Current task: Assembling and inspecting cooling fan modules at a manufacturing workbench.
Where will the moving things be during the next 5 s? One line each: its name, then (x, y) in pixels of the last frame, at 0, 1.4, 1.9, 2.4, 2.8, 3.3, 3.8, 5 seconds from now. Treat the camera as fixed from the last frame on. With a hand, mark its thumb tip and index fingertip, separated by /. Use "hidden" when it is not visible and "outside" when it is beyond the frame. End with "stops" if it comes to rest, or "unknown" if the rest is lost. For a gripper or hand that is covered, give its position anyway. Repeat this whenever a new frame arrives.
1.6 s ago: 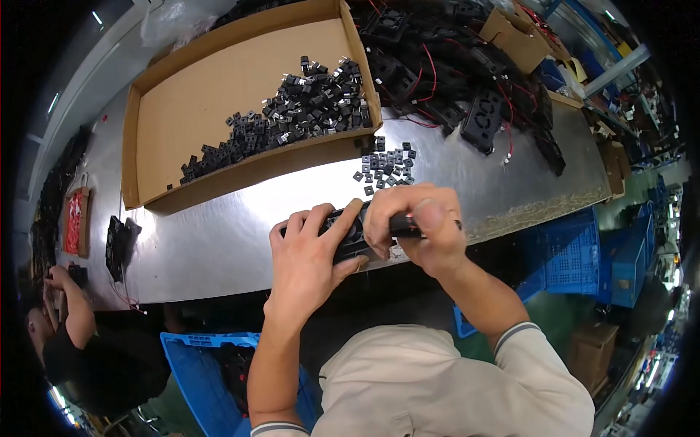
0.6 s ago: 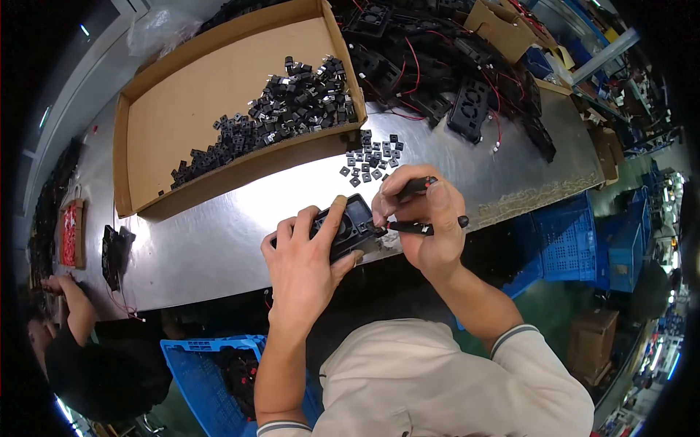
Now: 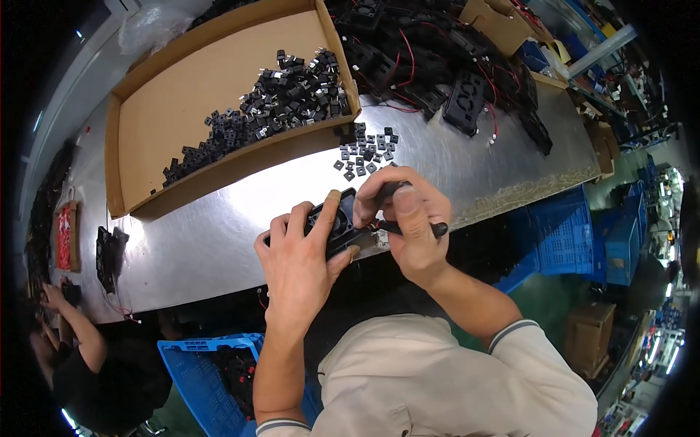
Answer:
black dual-fan cooling module: (322, 229) (326, 228) (328, 232) (321, 232) (329, 212) (328, 229) (332, 233) (324, 228)
black-handled cutting pliers: (392, 215) (401, 204) (378, 210) (349, 199) (396, 216) (387, 187) (385, 196) (401, 215)
left hand: (344, 252)/(333, 198) (349, 254)/(336, 195) (345, 255)/(336, 197) (341, 254)/(335, 196) (341, 246)/(356, 190) (346, 252)/(336, 194) (347, 249)/(337, 200) (348, 248)/(333, 193)
right hand: (408, 194)/(365, 194) (432, 171)/(379, 181) (382, 184)/(349, 182) (356, 185)/(338, 201) (425, 274)/(376, 263) (391, 147)/(358, 144) (377, 154)/(347, 166) (431, 213)/(382, 186)

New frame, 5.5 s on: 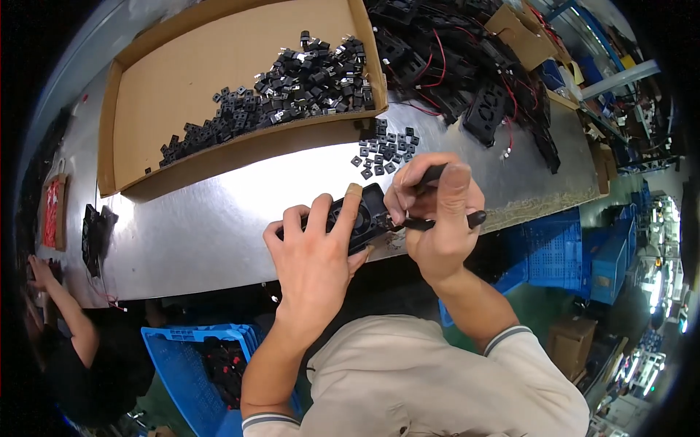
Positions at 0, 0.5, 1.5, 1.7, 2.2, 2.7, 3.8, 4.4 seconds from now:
black dual-fan cooling module: (338, 225) (339, 226) (333, 226) (324, 232) stops
black-handled cutting pliers: (421, 210) (467, 166) (444, 165) stops
left hand: (357, 251)/(355, 191) (356, 252)/(350, 193) (340, 250)/(314, 188) (171, 206)/(153, 163) unknown
right hand: (460, 175)/(409, 182) (515, 201)/(459, 121) (405, 218)/(408, 164) (408, 263)/(404, 206) (276, 324)/(245, 363) (390, 177)/(387, 157) (378, 183)/(373, 159) (372, 231)/(365, 218)

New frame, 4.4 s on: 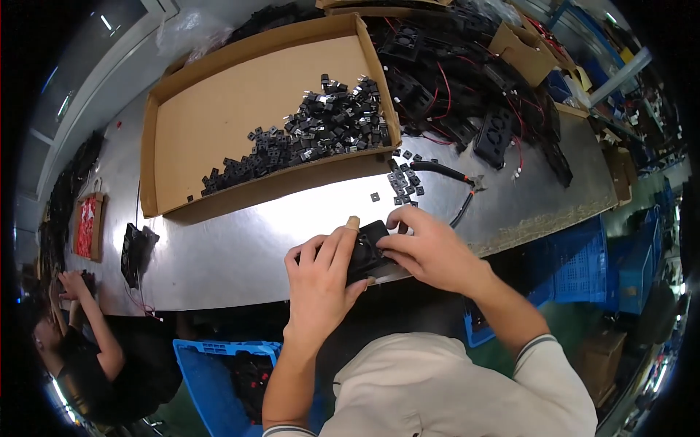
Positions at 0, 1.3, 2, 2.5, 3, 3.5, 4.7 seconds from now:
left hand: (364, 282)/(355, 221) (365, 281)/(345, 227) (356, 270)/(316, 214) (75, 181)/(91, 143) (275, 233)/(269, 207) outside/(487, 381) (403, 368)/(432, 350)
right hand: (393, 254)/(386, 243) (416, 240)/(412, 231) (422, 239)/(420, 230) (296, 348)/(274, 320) (396, 260)/(386, 247) (396, 195)/(390, 189) (424, 229)/(419, 221)

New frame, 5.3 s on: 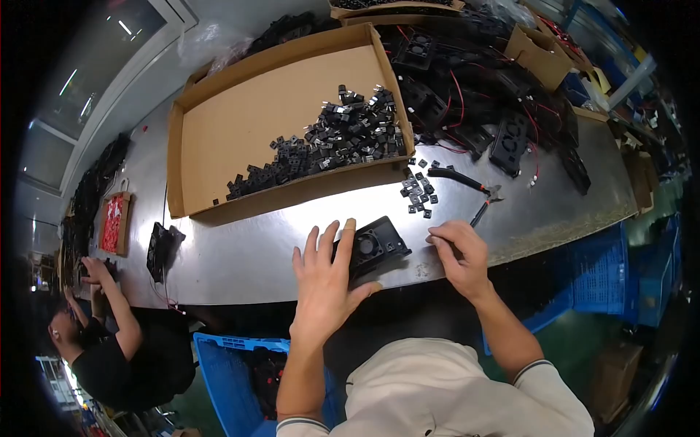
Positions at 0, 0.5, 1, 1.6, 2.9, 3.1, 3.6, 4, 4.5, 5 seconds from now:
left hand: (368, 282)/(351, 223) (371, 278)/(350, 224) (372, 281)/(353, 225) (373, 280)/(348, 228) (377, 280)/(368, 225) (376, 279)/(370, 222) (378, 277)/(362, 220) (377, 275)/(360, 219) stops
right hand: (438, 239)/(433, 232) (403, 252)/(399, 242) (401, 250)/(405, 243) (427, 243)/(414, 231) (412, 260)/(410, 239) (405, 267)/(399, 237) (397, 264)/(394, 241) (395, 260)/(393, 227) stops

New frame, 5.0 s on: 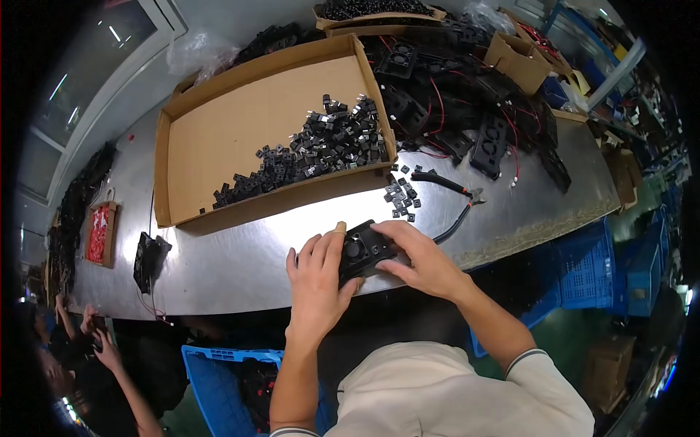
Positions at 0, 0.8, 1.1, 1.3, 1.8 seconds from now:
black dual-fan cooling module: (352, 252) (350, 256) (347, 259) (350, 253) (339, 266)
left hand: (355, 282)/(341, 226) (431, 352)/(447, 329) (418, 346)/(438, 329) (371, 284)/(371, 245) (349, 296)/(312, 227)
right hand: (384, 267)/(375, 227) (384, 264)/(380, 229) (385, 265)/(379, 231) (386, 264)/(380, 230) (373, 291)/(367, 224)

